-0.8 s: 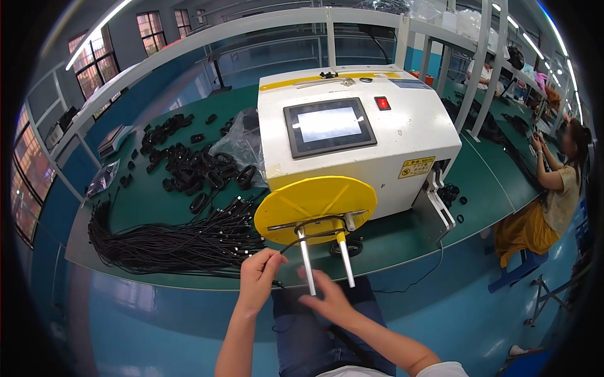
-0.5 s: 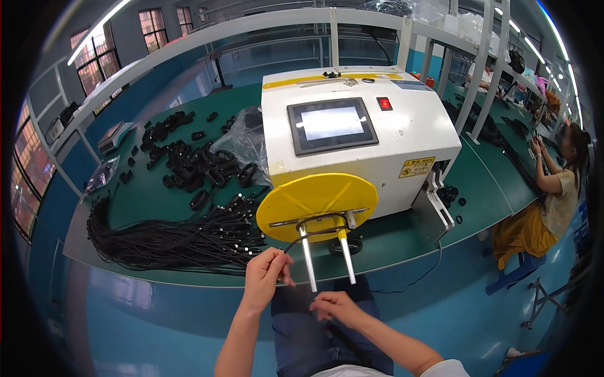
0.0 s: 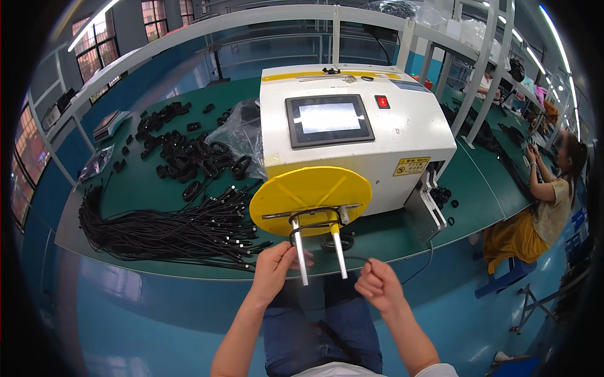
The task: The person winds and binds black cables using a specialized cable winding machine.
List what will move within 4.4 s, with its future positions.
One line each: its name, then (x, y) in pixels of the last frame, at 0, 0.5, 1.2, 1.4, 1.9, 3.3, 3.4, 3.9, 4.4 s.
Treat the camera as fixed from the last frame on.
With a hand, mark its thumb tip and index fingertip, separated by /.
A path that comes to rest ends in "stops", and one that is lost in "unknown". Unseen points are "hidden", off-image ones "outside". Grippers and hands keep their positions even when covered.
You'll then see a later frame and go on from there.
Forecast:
black cable: (300, 247) (304, 234) (301, 235) (299, 240) (308, 241) (317, 244) (319, 243) (318, 250) (317, 253)
left hand: (294, 248)/(302, 252) (298, 243)/(307, 245) (281, 249)/(284, 265) (275, 246)/(276, 262) (285, 251)/(290, 257) (281, 252)/(289, 239) (282, 260)/(287, 245) (297, 268)/(302, 261) (269, 285)/(276, 271)
right hand: (374, 262)/(367, 272) (357, 273)/(329, 260) (267, 304)/(254, 301) (279, 321)/(271, 317) (389, 254)/(378, 261) (260, 286)/(250, 299) (276, 274)/(272, 287) (372, 272)/(359, 281) (297, 276)/(265, 290)

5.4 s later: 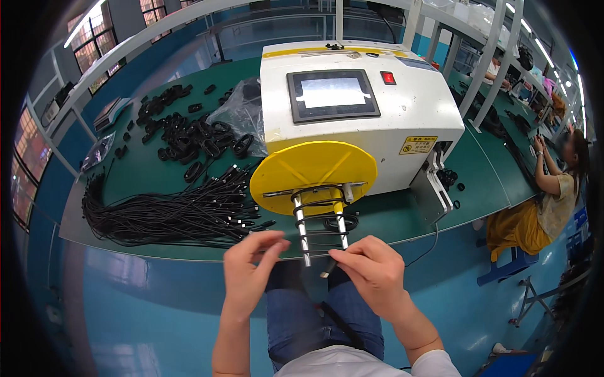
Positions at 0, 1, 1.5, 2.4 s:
left hand: (283, 251)/(288, 239) (320, 243)/(324, 196) (311, 269)/(299, 201) (319, 274)/(306, 231)
right hand: (346, 264)/(338, 252) (350, 252)/(350, 245) (344, 257)/(345, 248) (345, 258)/(335, 246)

